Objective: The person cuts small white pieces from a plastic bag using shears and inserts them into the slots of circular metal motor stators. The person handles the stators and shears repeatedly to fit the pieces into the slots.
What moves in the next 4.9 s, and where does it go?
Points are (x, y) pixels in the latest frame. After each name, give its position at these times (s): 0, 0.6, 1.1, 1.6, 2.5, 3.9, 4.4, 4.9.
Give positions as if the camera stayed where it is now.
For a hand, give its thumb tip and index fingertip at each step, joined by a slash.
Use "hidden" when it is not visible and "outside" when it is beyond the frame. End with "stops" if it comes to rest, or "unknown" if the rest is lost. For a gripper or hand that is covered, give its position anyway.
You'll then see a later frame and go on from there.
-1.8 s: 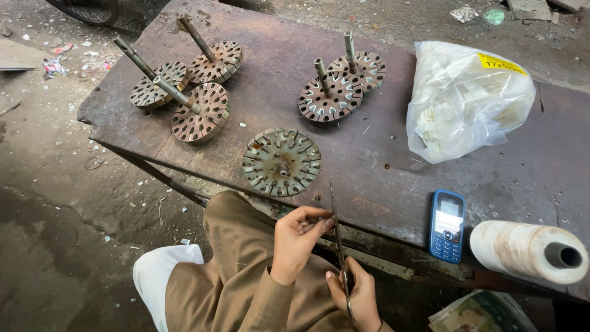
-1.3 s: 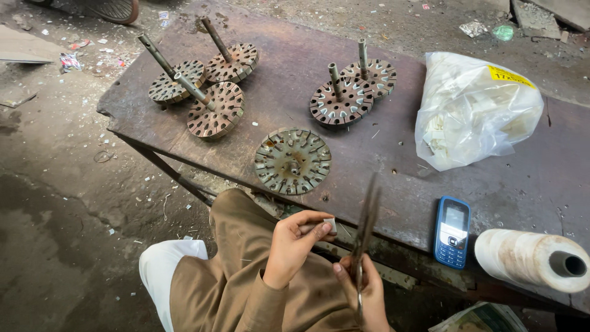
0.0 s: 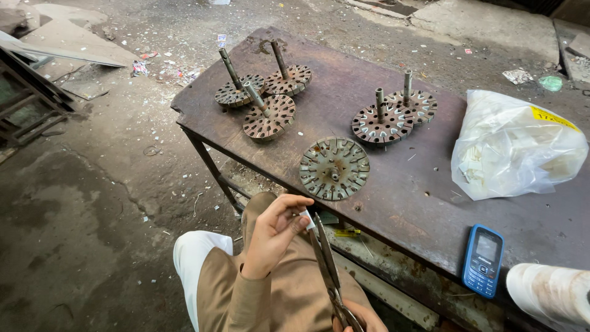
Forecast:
large metal shears: (332, 284) (333, 281) (401, 252) (408, 190) (405, 184) stops
grey-green motor stator: (334, 169) (334, 169) (334, 169) (334, 169) (334, 169) (337, 168) (348, 192) (356, 212)
small white insulation piece: (307, 219) (316, 219) (325, 217) (342, 222) (323, 212) (324, 147) (338, 173) (353, 200)
left hand: (307, 221)/(309, 204) (313, 222)/(315, 205) (323, 219)/(322, 203) (342, 224)/(345, 215) (322, 216)/(312, 214) (326, 154)/(321, 138) (341, 199)/(339, 173) (332, 220)/(350, 198)
right hand: (347, 322)/(337, 297) (345, 322)/(343, 319) (385, 268)/(401, 293) (385, 216)/(397, 210) (331, 223)/(327, 212) (336, 153)/(346, 134) (361, 200)/(369, 175) (374, 219)/(375, 200)

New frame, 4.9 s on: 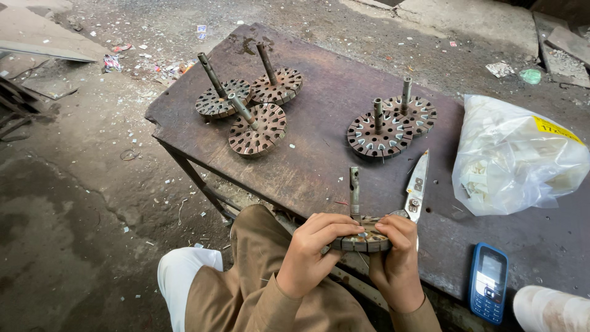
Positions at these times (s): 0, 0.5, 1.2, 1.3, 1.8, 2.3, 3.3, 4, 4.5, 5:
large metal shears: (413, 205) (413, 205) (413, 205) (413, 205) (413, 205) (413, 205) (411, 203) (394, 284) (387, 291) (398, 288)
grey-green motor stator: (360, 236) (343, 201) (341, 184) (341, 184) (344, 186) stops
rusty motor stator with shaft: (257, 129) (257, 129) (258, 137) (265, 148) (301, 162) stops
small white insulation piece: (362, 235) (354, 204) (345, 167) (344, 166) (351, 166) (351, 170) stops
left hand: (337, 250)/(356, 228) (294, 179)/(290, 159) (266, 158)/(270, 138) (271, 166)/(278, 149) (302, 187)/(309, 171) (298, 211)/(280, 190) (449, 184)/(452, 183) (479, 197)/(483, 196) (404, 234)/(407, 224) (405, 241)/(410, 234)
right hand: (379, 241)/(382, 226) (358, 200)/(366, 181) (352, 172)/(362, 151) (353, 171)/(364, 150) (353, 173)/(366, 148) (362, 179)/(377, 154) (379, 280)/(396, 258) (380, 315)/outside (370, 307)/(369, 308) (372, 298)/(387, 315)

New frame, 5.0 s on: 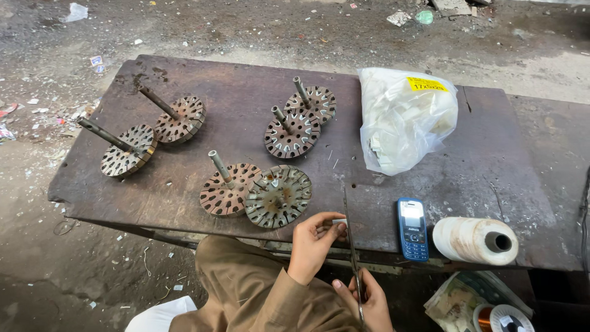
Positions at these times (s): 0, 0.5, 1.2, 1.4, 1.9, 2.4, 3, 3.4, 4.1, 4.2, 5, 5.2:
large metal shears: (355, 263) (356, 264) (361, 214) (355, 199) stops
small white insulation piece: (339, 222) (340, 221) (332, 226) (325, 227) (314, 231) (270, 245) (263, 210) (260, 190) (269, 190) (266, 189) stops
left hand: (342, 226)/(345, 217) (342, 225)/(345, 217) (326, 231)/(328, 224) (318, 232)/(319, 222) (305, 236)/(301, 234) (259, 240)/(249, 238) (246, 195)/(241, 182) (249, 200)/(240, 182) (261, 198)/(242, 181) (260, 198)/(241, 182) (253, 195)/(238, 184) (254, 194)/(239, 186)
right hand: (336, 281)/(352, 290) (346, 291)/(359, 297) (351, 233)/(360, 250) (343, 230)/(359, 233) (315, 234)/(313, 228) (267, 258)/(261, 243) (258, 197)/(259, 188) (255, 198)/(268, 185) (264, 189)/(263, 167) stops

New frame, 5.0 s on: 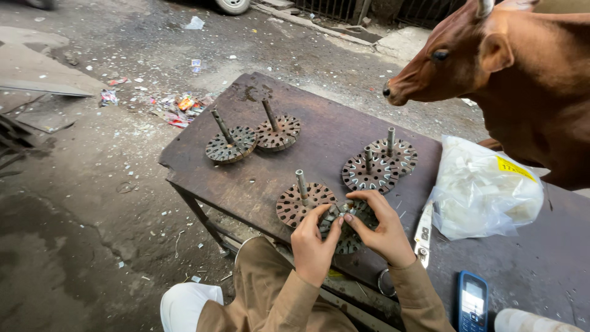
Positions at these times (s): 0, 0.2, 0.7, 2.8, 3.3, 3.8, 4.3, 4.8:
large metal shears: (421, 253) (421, 253) (421, 253) (392, 316) outside outside (404, 330) (400, 326)
small white insulation piece: hidden hidden hidden hidden (427, 245) (422, 259) (416, 277) (416, 280)
bunch of white insulation pieces: hidden hidden hidden (465, 217) (428, 260) (427, 255) stops
left hand: (339, 220)/(328, 205) (339, 218)/(327, 207) (338, 222)/(328, 210) (467, 220)/(471, 212) (433, 253)/(431, 243) (424, 266)/(428, 256) (419, 281)/(419, 273) (418, 284)/(419, 273)
right hand: (346, 217)/(350, 197) (348, 217)/(350, 198) (345, 219)/(349, 200) outside outside outside outside outside

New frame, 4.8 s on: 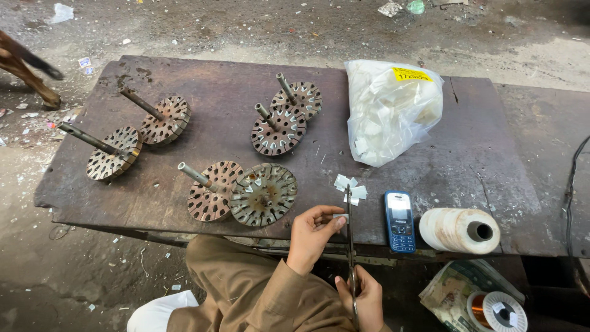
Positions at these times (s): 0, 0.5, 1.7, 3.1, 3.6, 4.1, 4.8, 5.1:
large metal shears: (351, 258) (351, 259) (365, 218) (253, 264) (268, 259) (323, 203) (286, 199) (286, 199)
small white insulation piece: (341, 218) (340, 222) (321, 237) (158, 240) (162, 235) (240, 223) (261, 230) (262, 233)
left hand: (343, 221)/(343, 210) (342, 224)/(342, 216) (313, 241)/(315, 232) (158, 244)/(149, 230) (149, 247)/(149, 237) (239, 231)/(237, 221) (255, 237)/(257, 230) (257, 238)/(256, 239)
right hand: (337, 276)/(350, 287) (332, 275)/(350, 285) (327, 247)/(331, 236) (264, 299)/(256, 285) (285, 290)/(287, 289) (312, 222)/(344, 235) (270, 232)/(268, 226) (270, 230)/(267, 225)

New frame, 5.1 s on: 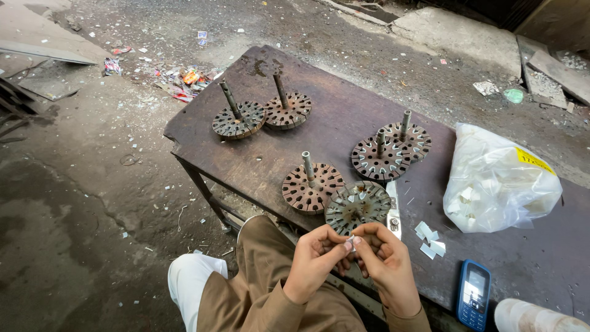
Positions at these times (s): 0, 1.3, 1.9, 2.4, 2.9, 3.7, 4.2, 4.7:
large metal shears: (394, 224) (394, 224) (394, 224) (396, 228) (391, 316) (392, 321) (398, 299) (399, 303)
small white insulation piece: (351, 242) (368, 195) hidden hidden hidden hidden hidden hidden
left hand: (348, 244)/(346, 244) (370, 187)/(374, 178) (372, 198)/(374, 180) (392, 205)/(396, 192) (435, 249)/(439, 247) (453, 237)/(453, 232) (405, 268)/(406, 260) (406, 267)/(407, 260)
right hand: (358, 242)/(356, 237) (372, 200)/(379, 198) (375, 203)/(385, 193) (372, 264)/(389, 251) (369, 331)/outside outside (372, 315)/(382, 320) (377, 318)/(388, 329)

